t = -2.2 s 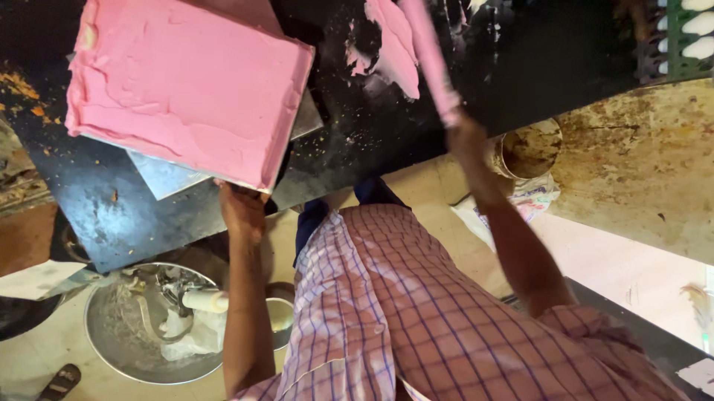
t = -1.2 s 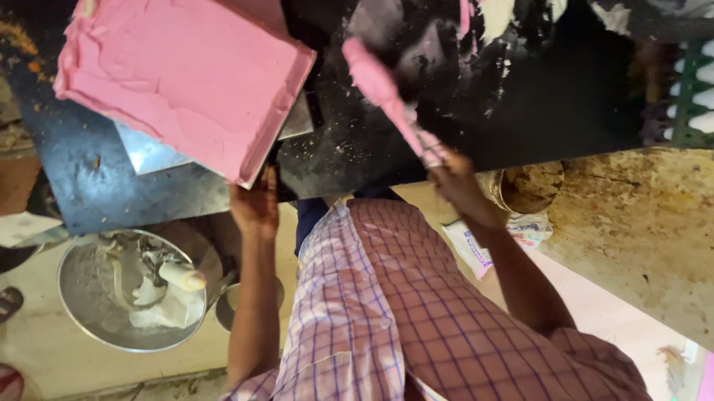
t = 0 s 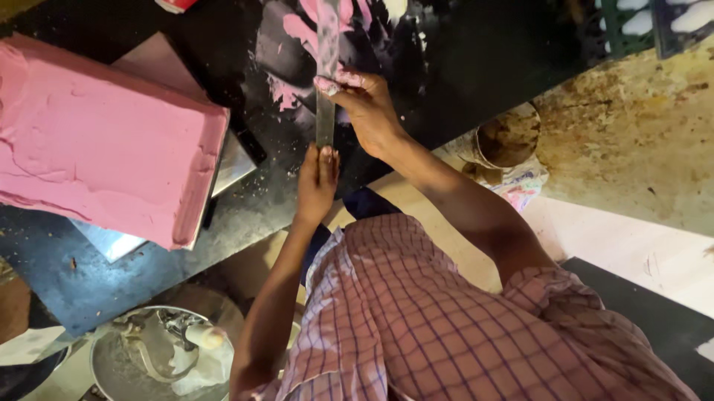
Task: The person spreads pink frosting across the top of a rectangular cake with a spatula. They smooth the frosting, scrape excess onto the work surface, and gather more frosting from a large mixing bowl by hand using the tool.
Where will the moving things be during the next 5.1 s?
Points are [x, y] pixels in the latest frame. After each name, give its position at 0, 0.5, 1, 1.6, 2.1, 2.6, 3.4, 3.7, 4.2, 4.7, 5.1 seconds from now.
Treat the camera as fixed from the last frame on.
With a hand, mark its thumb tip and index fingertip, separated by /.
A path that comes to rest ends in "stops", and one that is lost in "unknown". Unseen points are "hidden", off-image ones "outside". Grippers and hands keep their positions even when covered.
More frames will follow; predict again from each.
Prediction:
pink frosted rectangular cake on board: [103, 145] [103, 145] [103, 145] [98, 158] [98, 148] [101, 154] [100, 140] [100, 140] [100, 140] [79, 170] [64, 182]
long metal spatula with wooden handle: [326, 95] [333, 97] [322, 88] [241, 76] [204, 66] [192, 93] [296, 91] [314, 93] [297, 85] [295, 72] [260, 83]
left hand: [328, 150]/[335, 152] [313, 189]/[313, 187] [321, 165]/[323, 162] [171, 249]/[172, 218] [127, 250]/[146, 224] [136, 247]/[151, 220] [300, 163]/[309, 171] [291, 180]/[297, 186] [294, 156]/[304, 164] [196, 201]/[201, 184] [182, 224]/[187, 203]
right hand: [328, 88]/[324, 75] outside [321, 112]/[332, 62] [240, 85]/[215, 64] [203, 78]/[174, 50] [199, 104]/[172, 89] [284, 78]/[282, 73] outside [316, 101]/[307, 74] [293, 88]/[284, 58] [271, 100]/[244, 67]

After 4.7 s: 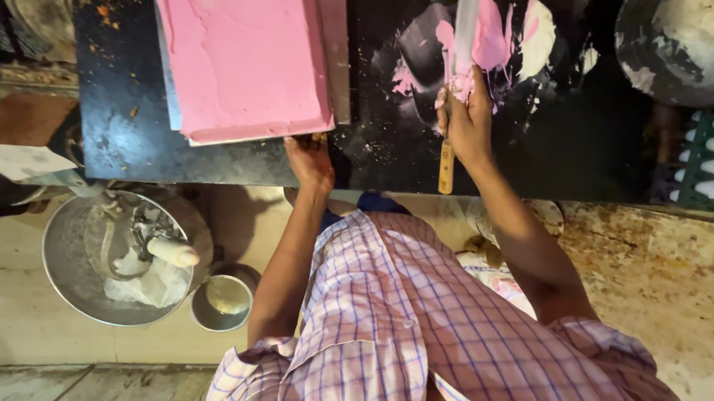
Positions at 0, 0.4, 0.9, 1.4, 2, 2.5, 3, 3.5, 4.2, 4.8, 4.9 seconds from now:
pink frosted rectangular cake on board: [245, 53] [235, 56] [266, 57] [248, 54] [249, 54] [273, 51] [273, 51] [273, 51] [228, 72] [222, 51] [223, 52]
long metal spatula with wooden handle: [459, 80] [427, 72] [411, 60] [378, 1] [378, 38] [406, 120] [443, 90] [397, 98] [386, 57] [372, 98] [376, 94]
left hand: [286, 135]/[298, 123] [265, 147]/[278, 132] [230, 133]/[245, 126] [212, 141]/[228, 134] [214, 137]/[233, 129] [235, 175]/[244, 173] [376, 156]/[377, 161] [352, 166]/[353, 172] [212, 182]/[226, 170] [205, 148]/[216, 129] [199, 145]/[212, 126]
right hand: [447, 91]/[457, 63] [424, 90]/[424, 51] [404, 69]/[399, 34] [370, 12]/outside [370, 50]/[350, 21] [390, 130]/[380, 121] [469, 69]/[468, 57] [501, 101]/[517, 71] [378, 56]/[400, 3] [360, 101]/[364, 61] [366, 94]/[365, 59]

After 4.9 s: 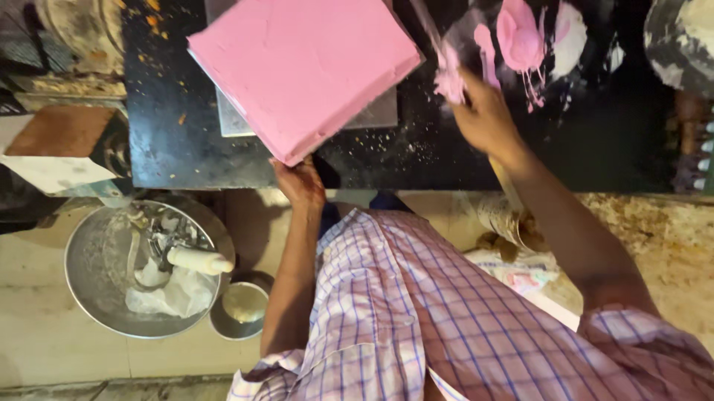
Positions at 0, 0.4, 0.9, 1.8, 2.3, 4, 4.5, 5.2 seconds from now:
pink frosted rectangular cake on board: [303, 62] [293, 61] [292, 59] [325, 39] [325, 39] [256, 105] [259, 109] [245, 143]
long metal spatula with wooden handle: [462, 98] [418, 15] [378, 47] [466, 80] [446, 97] hidden hidden [222, 164]
left hand: [266, 157]/[278, 137] [254, 156]/[265, 143] [259, 159]/[269, 144] [427, 146]/[428, 150] [380, 166]/[381, 172] [234, 178]/[252, 164] stops
right hand: [450, 98]/[453, 63] [420, 34]/outside [378, 65]/[362, 39] [469, 81]/[461, 75] [673, 13]/[676, 5] [175, 130]/[190, 123] [190, 139]/[197, 129] [234, 159]/[233, 149]

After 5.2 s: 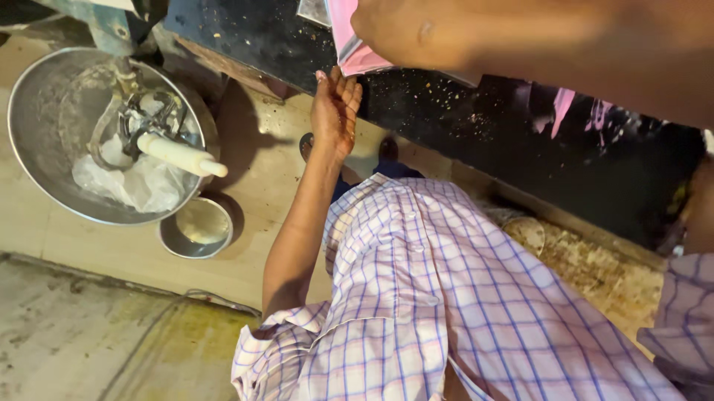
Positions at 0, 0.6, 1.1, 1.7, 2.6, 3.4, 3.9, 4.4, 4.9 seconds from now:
pink frosted rectangular cake on board: [351, 39] [399, 37] [392, 25] [403, 18] outside outside outside outside outside
long metal spatula with wooden handle: [349, 49] [360, 49] [474, 29] [666, 17] [651, 163] [636, 215] [646, 155] [617, 182] [676, 79]
left hand: [318, 74]/[340, 66] [298, 96]/[310, 77] [286, 84]/[313, 95] [309, 79]/[343, 81] [324, 59]/[340, 54] [309, 34]/[335, 17] outside outside [345, 33]/[369, 13]
right hand: [366, 50]/[372, 38] [386, 60]/[401, 42] [485, 33]/[496, 19] [660, 14]/[661, 3] [642, 180]/[648, 163] [624, 219]/[627, 209] [629, 163]/[645, 144] [610, 174]/[622, 166] [659, 91]/[674, 68]

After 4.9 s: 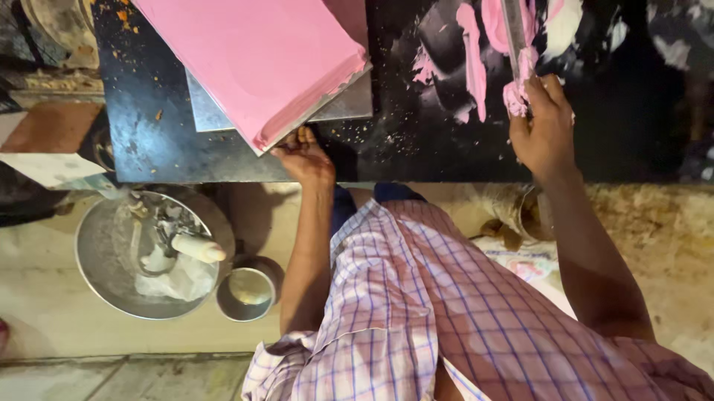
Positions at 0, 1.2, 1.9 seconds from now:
pink frosted rectangular cake on board: [254, 50] [236, 28] [280, 26]
long metal spatula with wooden handle: [527, 91] [439, 56] [429, 46]
left hand: [269, 152]/[282, 128] [156, 105]/[173, 87] [153, 51]/[183, 39]
right hand: [518, 106]/[518, 84] [419, 16]/outside outside

